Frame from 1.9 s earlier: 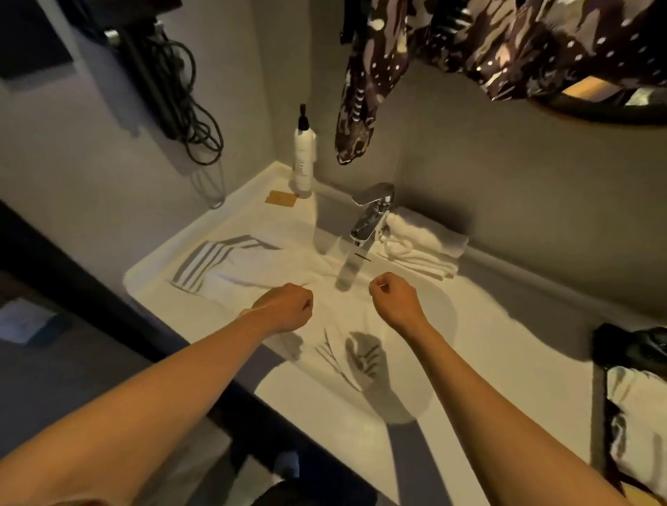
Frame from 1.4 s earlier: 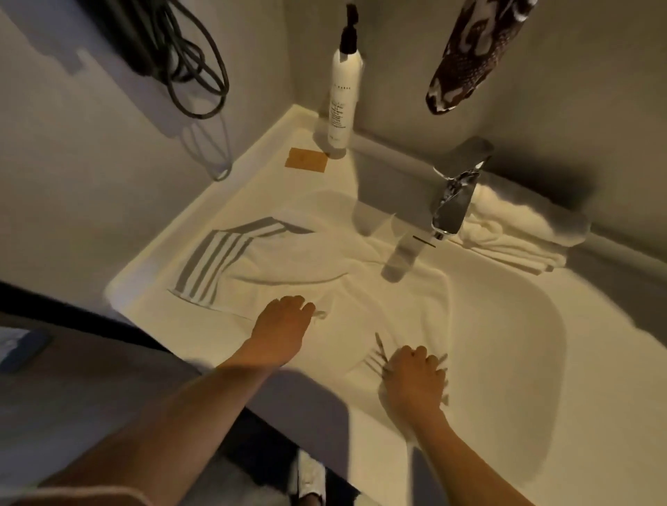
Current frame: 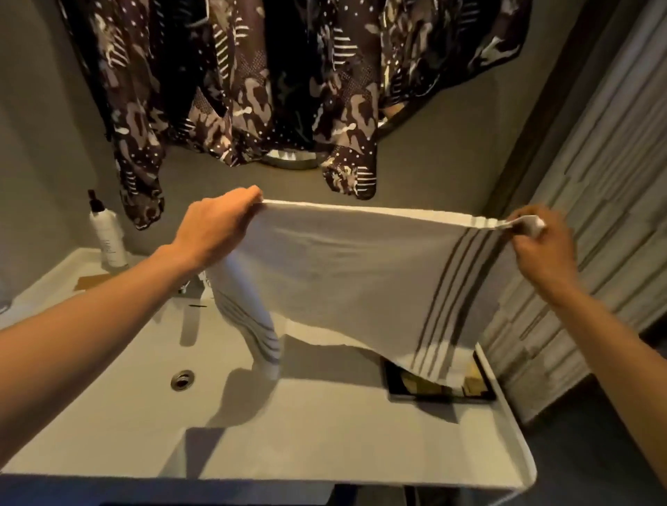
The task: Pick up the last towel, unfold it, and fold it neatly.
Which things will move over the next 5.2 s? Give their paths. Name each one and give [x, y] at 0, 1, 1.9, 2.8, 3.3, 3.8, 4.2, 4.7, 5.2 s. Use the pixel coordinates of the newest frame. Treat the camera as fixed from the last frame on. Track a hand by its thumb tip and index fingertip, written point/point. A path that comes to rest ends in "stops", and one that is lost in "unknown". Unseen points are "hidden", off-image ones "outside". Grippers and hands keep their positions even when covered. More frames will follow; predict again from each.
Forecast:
white towel with gray stripes: [360, 282] [344, 373] [380, 362] [363, 368] [348, 375] [329, 372] [324, 365] [314, 379] [321, 382]
left hand: [260, 203]/[253, 203] [385, 408]/[398, 395] [424, 399]/[423, 376] [433, 372]/[436, 362] [416, 386]/[410, 359] [278, 403]/[280, 385] [268, 392]/[266, 381] [277, 391]/[264, 400] [284, 387]/[261, 386]
right hand: [515, 234]/[506, 222] [455, 357]/[464, 362] [505, 334]/[509, 342] [433, 316]/[436, 331] [392, 336]/[402, 345] [298, 300]/[295, 317] [300, 364]/[305, 376] [325, 367]/[322, 368] [358, 379]/[360, 374]

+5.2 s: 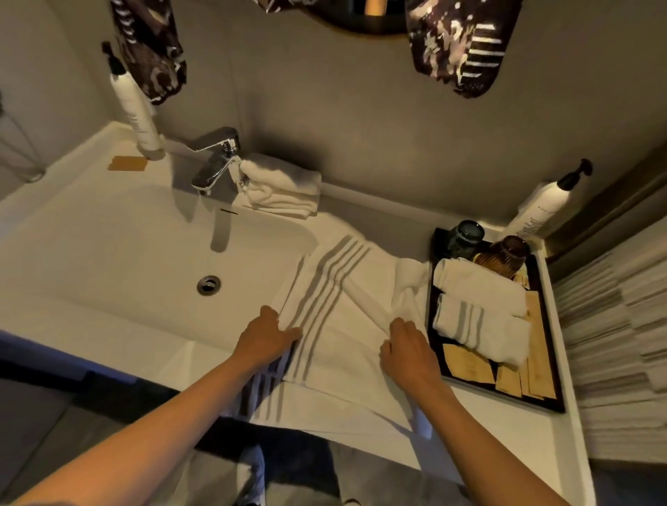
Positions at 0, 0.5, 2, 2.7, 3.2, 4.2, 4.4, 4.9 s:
white towel with gray stripes: [344, 334] [343, 337] [348, 351] [352, 353] [357, 354] [343, 344] [341, 334] [341, 354]
left hand: [300, 329]/[277, 319] [304, 309]/[287, 314] [412, 265]/[401, 268] [407, 267]/[397, 268] [377, 295]/[376, 277] [293, 304]/[292, 279] [331, 370]/[339, 343] [309, 463]/[322, 412]
right hand: [390, 339]/[393, 333] [392, 336]/[392, 330] [381, 405]/[392, 376] [422, 447]/[430, 430] [385, 377]/[386, 361] [358, 359]/[368, 333] [365, 371]/[375, 348] [357, 448]/[372, 427]

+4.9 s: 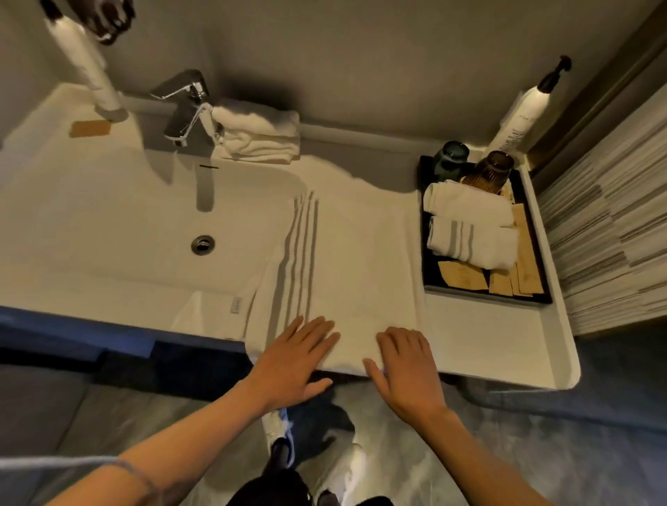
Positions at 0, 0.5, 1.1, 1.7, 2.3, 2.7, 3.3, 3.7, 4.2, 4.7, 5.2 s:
white towel with gray stripes: [344, 282] [343, 295] [359, 308] [337, 274] [339, 279] [337, 282] [412, 305] [369, 291] [362, 287] [366, 287] [358, 288]
left hand: [328, 378]/[333, 335] [289, 380]/[317, 363] [272, 303]/[278, 288] [340, 253]/[348, 245] [336, 274]/[345, 251] [318, 305]/[325, 281] [346, 312]/[345, 288] [333, 260]/[349, 279] [344, 293]/[349, 269] [339, 349]/[355, 296] [351, 269]/[356, 300]
right hand: [369, 358]/[381, 341] [414, 410]/[390, 367] [433, 314]/[424, 322] [359, 267]/[356, 253] [368, 278]/[370, 260] [401, 289]/[417, 296] [492, 310]/[490, 308] [369, 254]/[375, 263] [365, 291]/[366, 276] [379, 299]/[406, 299] [369, 296]/[394, 279]

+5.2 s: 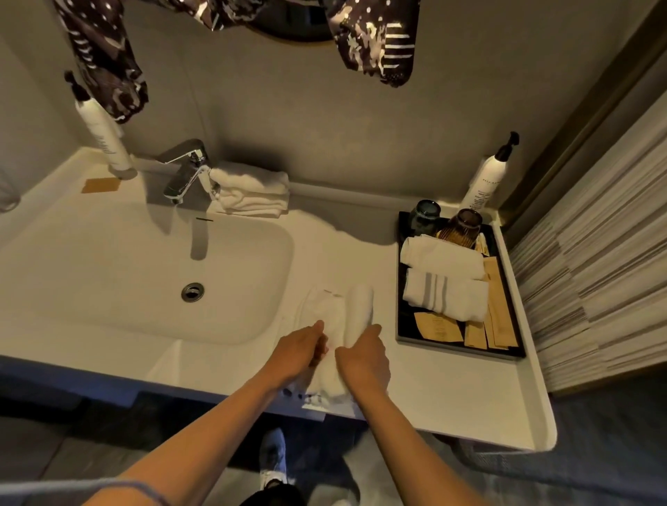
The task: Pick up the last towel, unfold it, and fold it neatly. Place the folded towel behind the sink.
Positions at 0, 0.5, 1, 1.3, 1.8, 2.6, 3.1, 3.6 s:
white towel with gray stripes: [331, 339] [307, 333] [304, 339] [301, 338] [303, 325] [312, 240] [323, 203] [320, 195]
left hand: [324, 320]/[329, 352] [313, 324]/[292, 334] [303, 324]/[276, 332] [301, 327]/[277, 329] [298, 300]/[288, 340] [303, 221]/[298, 230] [308, 206]/[313, 221] [313, 208]/[317, 222]
right hand: [342, 348]/[367, 331] [276, 392]/[301, 363] [283, 342]/[327, 351] [271, 352]/[321, 349] [282, 338]/[314, 335] [327, 252]/[330, 258] [345, 192]/[366, 196] [353, 175]/[370, 177]

